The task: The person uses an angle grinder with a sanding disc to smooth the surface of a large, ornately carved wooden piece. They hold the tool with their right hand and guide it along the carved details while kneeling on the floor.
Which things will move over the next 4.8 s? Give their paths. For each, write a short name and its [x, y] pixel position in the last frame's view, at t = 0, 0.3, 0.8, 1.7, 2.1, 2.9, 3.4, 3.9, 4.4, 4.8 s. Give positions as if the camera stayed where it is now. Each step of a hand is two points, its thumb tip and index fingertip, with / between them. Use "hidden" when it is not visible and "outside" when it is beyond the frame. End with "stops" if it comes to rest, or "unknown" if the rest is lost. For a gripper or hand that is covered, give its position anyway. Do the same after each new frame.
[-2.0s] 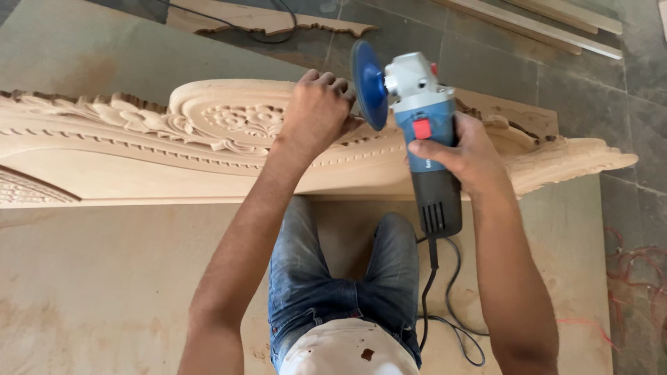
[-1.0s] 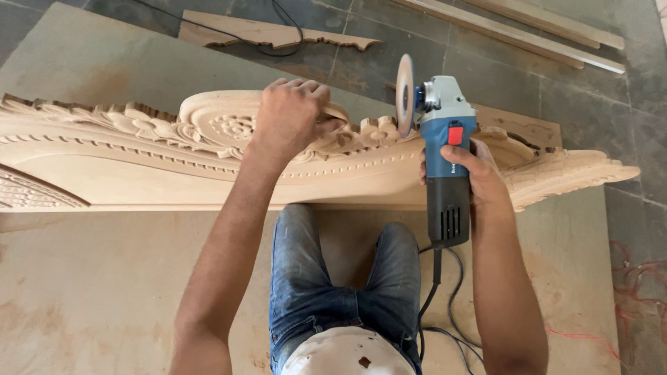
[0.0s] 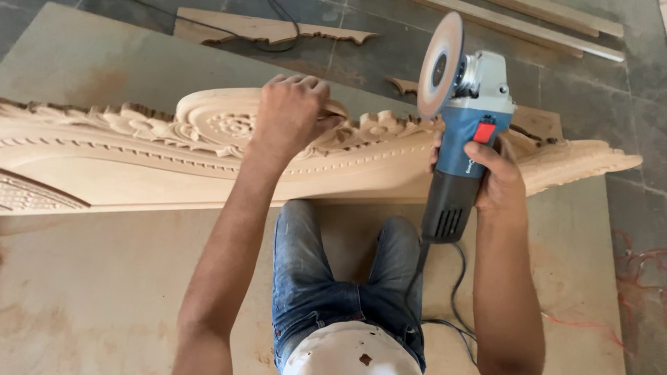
blue angle grinder with sanding disc: [468, 139] [477, 151] [459, 149] [437, 149] [435, 150] [445, 142] [438, 140] [438, 141] [450, 146] [460, 152]
left hand: [339, 125]/[316, 101] [354, 132]/[331, 111] [340, 126]/[321, 110] [342, 128]/[319, 106] [342, 127]/[319, 105] [343, 124]/[321, 104] [344, 124]/[322, 105] [343, 129]/[321, 106] [344, 124]/[320, 104] [340, 126]/[316, 103]
right hand: [471, 147]/[450, 120] [508, 148]/[460, 135] [476, 147]/[444, 136] [426, 157]/[428, 140] [422, 159]/[425, 144] [437, 149]/[431, 133] [428, 148]/[427, 132] [432, 147]/[427, 133] [460, 151]/[439, 134] [482, 149]/[447, 141]

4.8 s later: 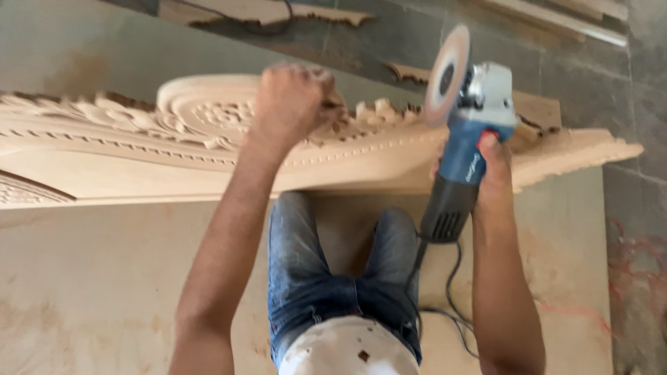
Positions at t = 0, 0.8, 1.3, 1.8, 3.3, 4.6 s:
blue angle grinder with sanding disc: [469, 144] [450, 150] [449, 148] [444, 146] [447, 136] [484, 168]
left hand: [343, 115]/[317, 91] [346, 115]/[320, 94] [346, 112]/[321, 91] [346, 113]/[321, 92] [346, 118]/[321, 93] [351, 90]/[321, 94]
right hand: [494, 141]/[455, 132] [436, 161]/[437, 141] [438, 157]/[436, 136] [435, 152]/[430, 134] [434, 145]/[433, 128] [514, 172]/[469, 150]

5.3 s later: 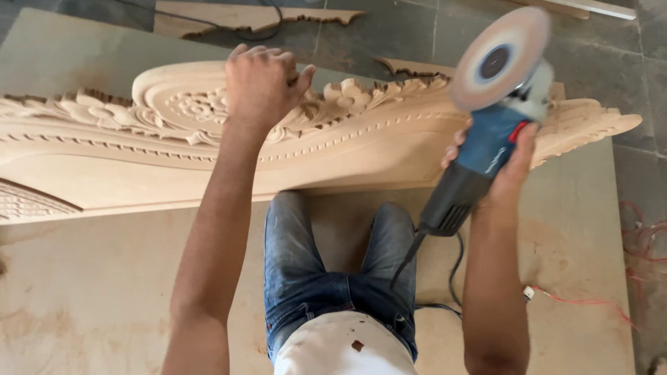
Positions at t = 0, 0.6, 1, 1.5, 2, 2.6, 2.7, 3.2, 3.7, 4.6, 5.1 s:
blue angle grinder with sanding disc: [490, 135] [539, 72] [559, 11] outside [414, 25] [411, 28] [410, 29] [402, 31] [449, 12] [414, 33] outside
left hand: [312, 70]/[285, 81] [318, 75]/[293, 81] [327, 74]/[304, 81] [330, 66]/[311, 77] [334, 66]/[313, 81] [334, 64]/[314, 80] [331, 63]/[315, 80] [327, 68]/[319, 76] [330, 65]/[318, 78] [329, 67]/[316, 79] [338, 66]/[316, 78]
right hand: [544, 130]/[476, 132] [584, 81]/[528, 84] [514, 29]/[524, 23] [466, 18]/outside outside outside outside outside outside outside [493, 38]/[516, 11]

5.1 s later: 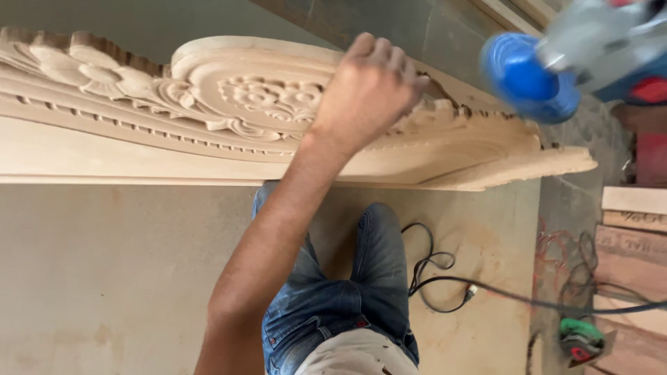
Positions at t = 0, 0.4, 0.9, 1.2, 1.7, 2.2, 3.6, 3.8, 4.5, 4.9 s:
blue angle grinder with sanding disc: [620, 57] [595, 184] [574, 191] [584, 179] [650, 119] [564, 52] [515, 60] [513, 60] [511, 59] [519, 55]
left hand: [419, 81]/[385, 84] [402, 66]/[368, 67] [397, 64]/[367, 73] [396, 63]/[368, 70] [398, 70]/[367, 73] [415, 73]/[381, 80] [416, 76]/[397, 81] [416, 72]/[394, 80] [410, 75]/[395, 79] [419, 71]/[393, 78]
right hand: [557, 101]/[569, 79] [648, 206]/[582, 177] [617, 222]/[552, 190] [633, 212]/[563, 179] [583, 136]/[599, 109] [613, 58]/[595, 22] [548, 41]/[537, 14] [549, 42]/[540, 21] [547, 41]/[537, 14] [562, 44]/[552, 15]

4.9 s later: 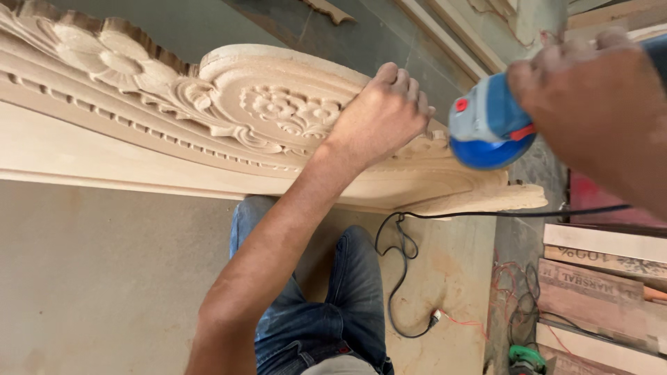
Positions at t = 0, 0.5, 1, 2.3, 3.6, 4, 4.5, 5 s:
blue angle grinder with sanding disc: [511, 102] [598, 180] [506, 258] [485, 203] [474, 191] [475, 191] [483, 190] [477, 189]
left hand: [417, 104]/[392, 108] [404, 105]/[375, 102] [407, 84]/[382, 87] [386, 108]/[359, 111] [396, 113]/[373, 118] [393, 113]/[369, 119] stops
right hand: [550, 98]/[542, 72] [556, 196]/[571, 172] [531, 273]/[500, 246] [475, 210]/[466, 197] [459, 200]/[462, 186] [457, 201]/[467, 181] [469, 198]/[471, 183] [461, 197]/[463, 183]

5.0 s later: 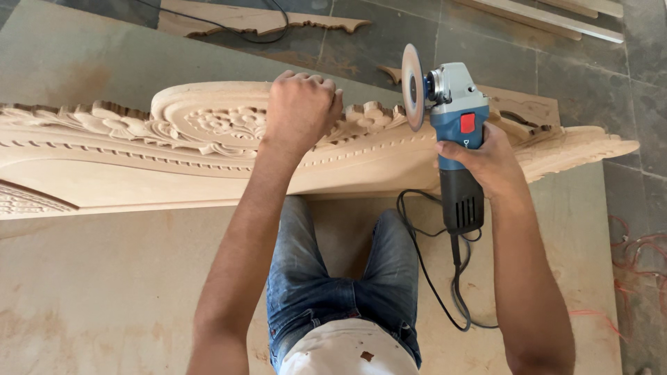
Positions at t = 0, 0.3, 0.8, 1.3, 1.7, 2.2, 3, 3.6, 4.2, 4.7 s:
blue angle grinder with sanding disc: [459, 134] [454, 132] [451, 123] [465, 133] [463, 136] [455, 135] [460, 127] [457, 131] [449, 125] [499, 130]
right hand: [438, 147]/[446, 133] [433, 146]/[443, 131] [430, 133]/[442, 117] [479, 123]/[455, 128] [450, 144]/[453, 135] [437, 144]/[446, 130] [447, 135]/[452, 121] [444, 141]/[452, 128] [433, 136]/[445, 120] [505, 140]/[488, 113]

